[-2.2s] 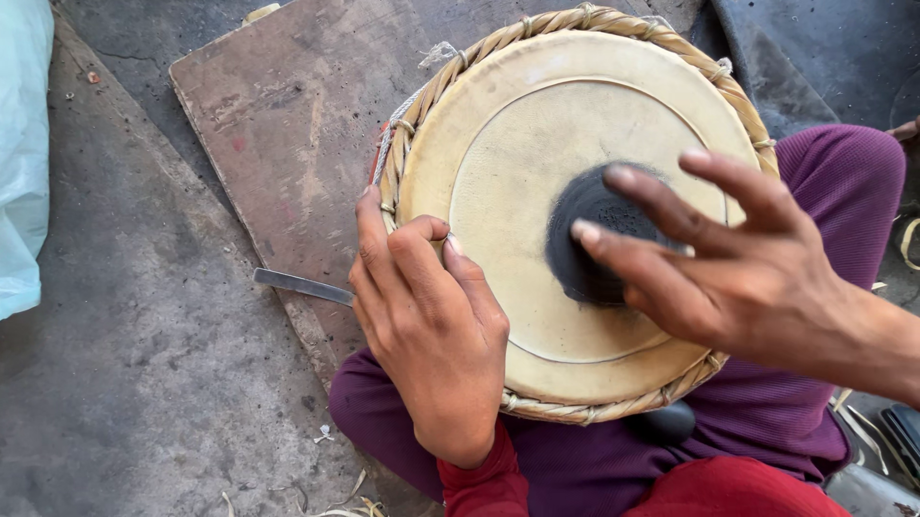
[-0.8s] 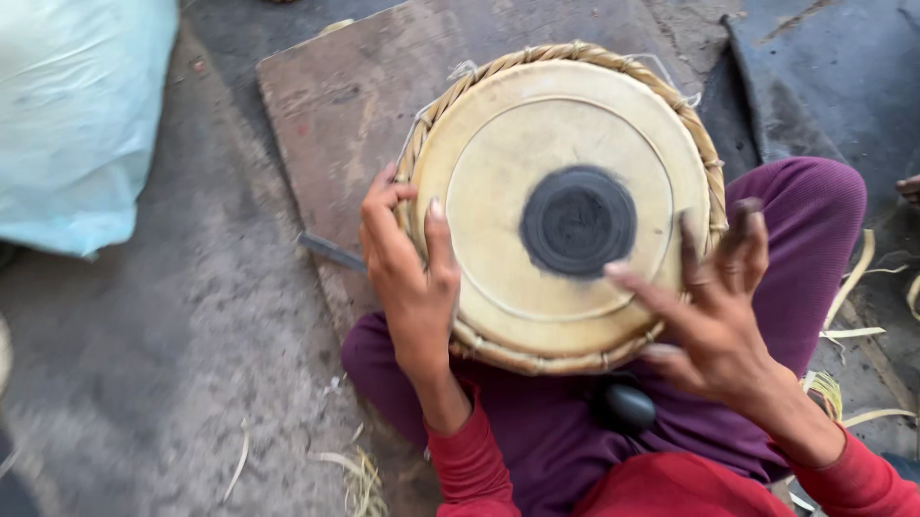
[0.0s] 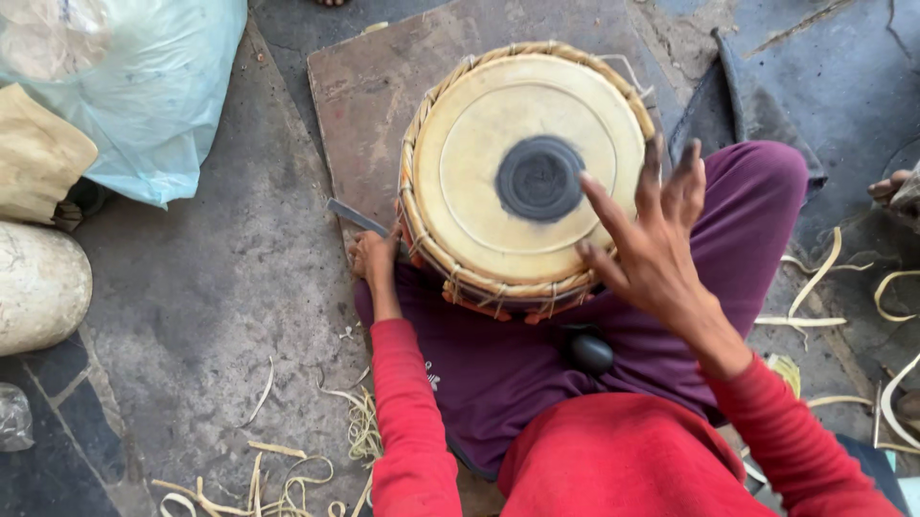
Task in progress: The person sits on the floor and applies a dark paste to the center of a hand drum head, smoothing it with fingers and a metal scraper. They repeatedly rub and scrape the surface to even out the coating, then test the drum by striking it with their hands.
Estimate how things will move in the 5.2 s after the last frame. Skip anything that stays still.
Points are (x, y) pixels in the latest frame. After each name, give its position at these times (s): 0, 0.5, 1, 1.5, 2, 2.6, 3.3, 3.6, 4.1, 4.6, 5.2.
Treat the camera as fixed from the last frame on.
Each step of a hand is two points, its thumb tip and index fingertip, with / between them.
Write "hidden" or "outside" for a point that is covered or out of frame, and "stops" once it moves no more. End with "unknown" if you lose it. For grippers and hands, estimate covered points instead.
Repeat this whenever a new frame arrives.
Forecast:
flexible metal scraper strip: (359, 220) (370, 209) (349, 211) (382, 280) (729, 332) (697, 308) (669, 306) (670, 333) (616, 284) (542, 146) (547, 137)
left hand: (403, 220)/(356, 235) (389, 221)/(365, 233) (364, 215)/(347, 215) (380, 258)/(356, 257) (608, 318)/(601, 329) (619, 299)/(623, 314) (609, 309)/(588, 326) (602, 304)/(583, 326) (566, 274)/(561, 282) (487, 219)/(486, 189) (488, 228)/(495, 187)
right hand: (583, 243)/(593, 186) (598, 261)/(632, 176) (598, 278)/(590, 206) (655, 236)/(670, 170) (694, 302)/(647, 245) (721, 307)/(802, 260) (819, 198)/(804, 185) (849, 116)/(851, 100) (659, 242)/(647, 236) (645, 191)/(637, 165) (636, 195)/(633, 171)

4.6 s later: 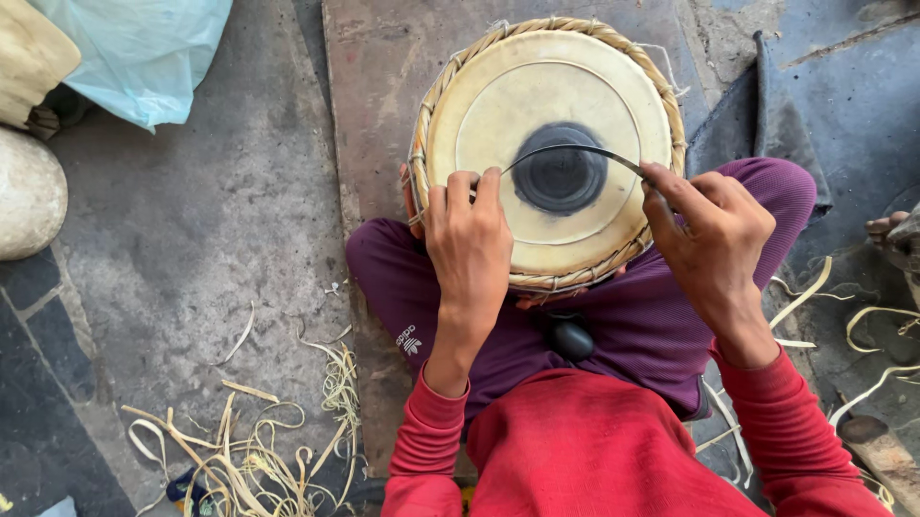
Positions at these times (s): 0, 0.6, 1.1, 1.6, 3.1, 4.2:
flexible metal scraper strip: (571, 146) (575, 149) (579, 188) (579, 158) (749, 157) (594, 202)
left hand: (492, 199)/(496, 169) (492, 208)/(505, 168) (496, 247)/(507, 208) (497, 236)/(506, 192) (642, 281)/(641, 253) (583, 284)/(584, 266)
right hand: (655, 196)/(653, 169) (645, 199)/(648, 175) (651, 229)/(653, 203) (648, 200)/(651, 184) (678, 240)/(649, 225) (898, 139)/(869, 143)

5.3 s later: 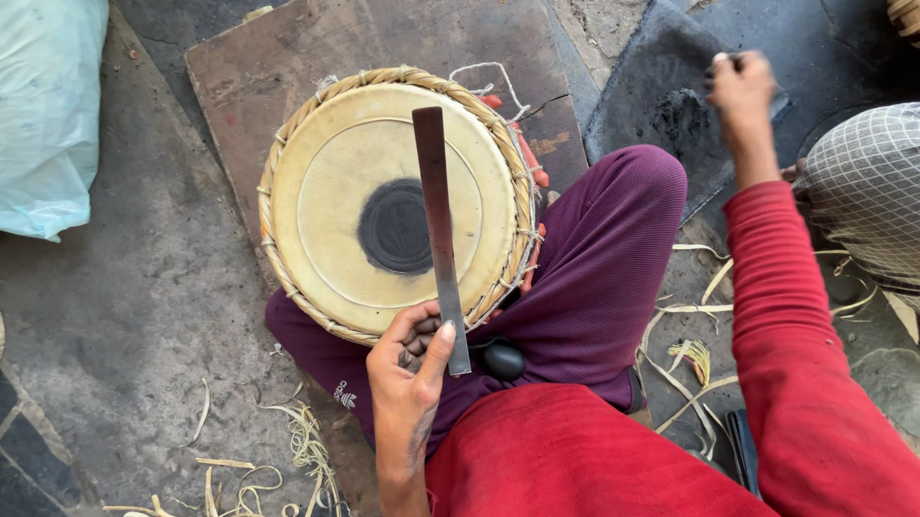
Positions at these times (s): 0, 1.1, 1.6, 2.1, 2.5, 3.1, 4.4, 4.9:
flexible metal scraper strip: (441, 240) (432, 262) (433, 256) (438, 257) (442, 255) (449, 265) (443, 277) (431, 282)
dark folded cloth: (676, 101) (642, 134) (642, 134) (670, 72) (527, 32) (474, 47) (411, 63) (411, 63)
left hand: (449, 328)/(445, 308) (439, 338)/(435, 316) (444, 331)/(441, 311) (447, 332)/(445, 311) (454, 330)/(453, 310) (459, 336)/(462, 318) (470, 336)/(468, 317) (469, 332)/(467, 310)
right hand: (725, 50)/(728, 52) (645, 173)/(649, 148) (632, 204)/(641, 191) (684, 74)/(701, 62) (574, 21)/outside (510, 33)/(512, 14) (540, 88)/(547, 61) (541, 119)/(535, 104)

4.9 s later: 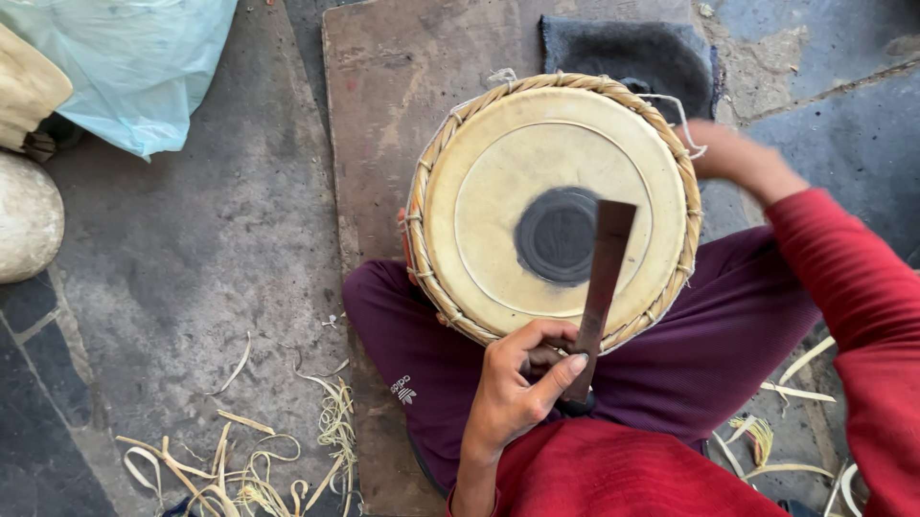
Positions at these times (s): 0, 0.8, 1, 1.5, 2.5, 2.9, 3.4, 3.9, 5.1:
flexible metal scraper strip: (599, 303) (665, 297) (576, 239) (387, 139) (360, 179) stops
left hand: (580, 358)/(579, 335) (504, 319)/(511, 300) (445, 286)/(449, 267) (392, 182)/(381, 174) (583, 95)/(546, 80) (581, 89)/(544, 74) (577, 84)/(542, 76) (458, 123)/(432, 135) (584, 68)/(552, 64)
right hand: (651, 159)/(647, 143) (736, 303)/(808, 287) (686, 286)/(726, 247) (573, 298)/(574, 234) (582, 297)/(577, 242) (576, 302)/(578, 245) (567, 286)/(568, 232) (656, 207)/(680, 159) (555, 254)/(540, 198)

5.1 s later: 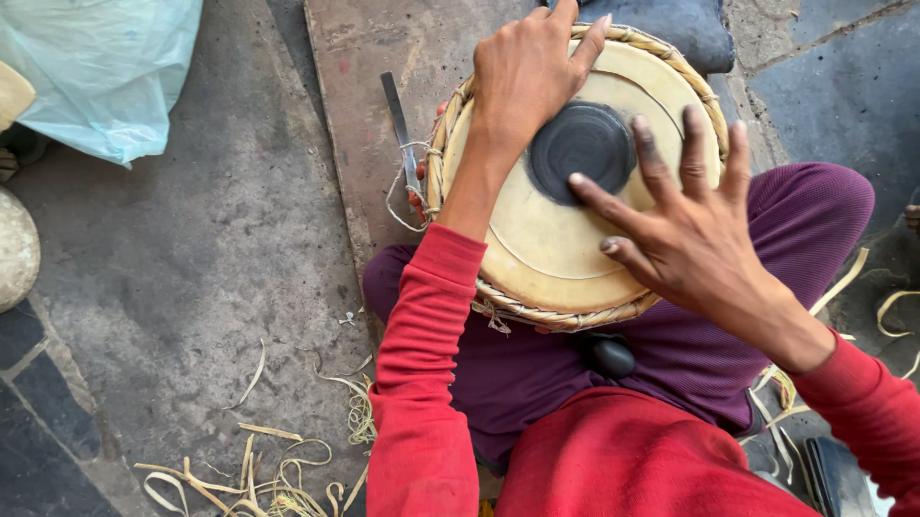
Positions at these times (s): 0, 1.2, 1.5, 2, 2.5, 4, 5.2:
hand drum: (575, 180) (574, 176) (577, 178) (574, 178) (580, 181) (519, 170) (609, 179)
left hand: (601, 23)/(563, 22) (592, 18)/(558, 19) (588, 18)/(556, 27) (584, 15)/(556, 24) (628, 61)/(593, 5) (525, 2)/outside (513, 183)/(455, 129)
right hand: (593, 220)/(573, 163) (583, 222)/(561, 170) (597, 200)/(596, 137) (596, 197)/(592, 142) (689, 179)/(689, 129) (657, 143)/(654, 140) (747, 121)/(756, 94)

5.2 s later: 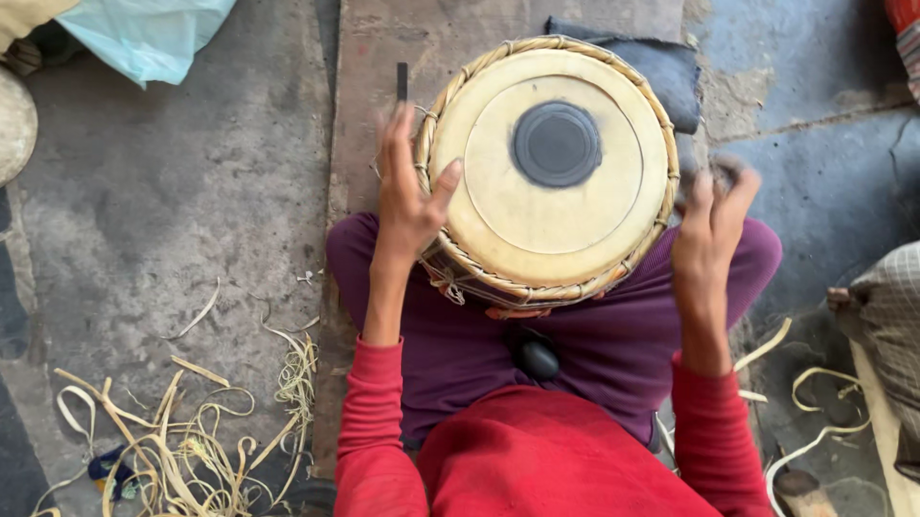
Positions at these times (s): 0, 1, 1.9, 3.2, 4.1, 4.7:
hand drum: (545, 174) (560, 178) (526, 192) (526, 192) (547, 196) (552, 196)
smooth black stone: (538, 359) (538, 359) (538, 359) (651, 325) (573, 70) hidden
left hand: (473, 170)/(435, 115) (485, 200)/(450, 156) (513, 131)/(479, 70) (476, 169)/(482, 143) (554, 71)/(531, 64) (560, 64)/(537, 59)
right hand: (687, 171)/(699, 152) (576, 79)/(593, 23) (570, 330)/(585, 309) (645, 302)/(653, 295) (594, 82)/(598, 43) (566, 111)/(563, 92)

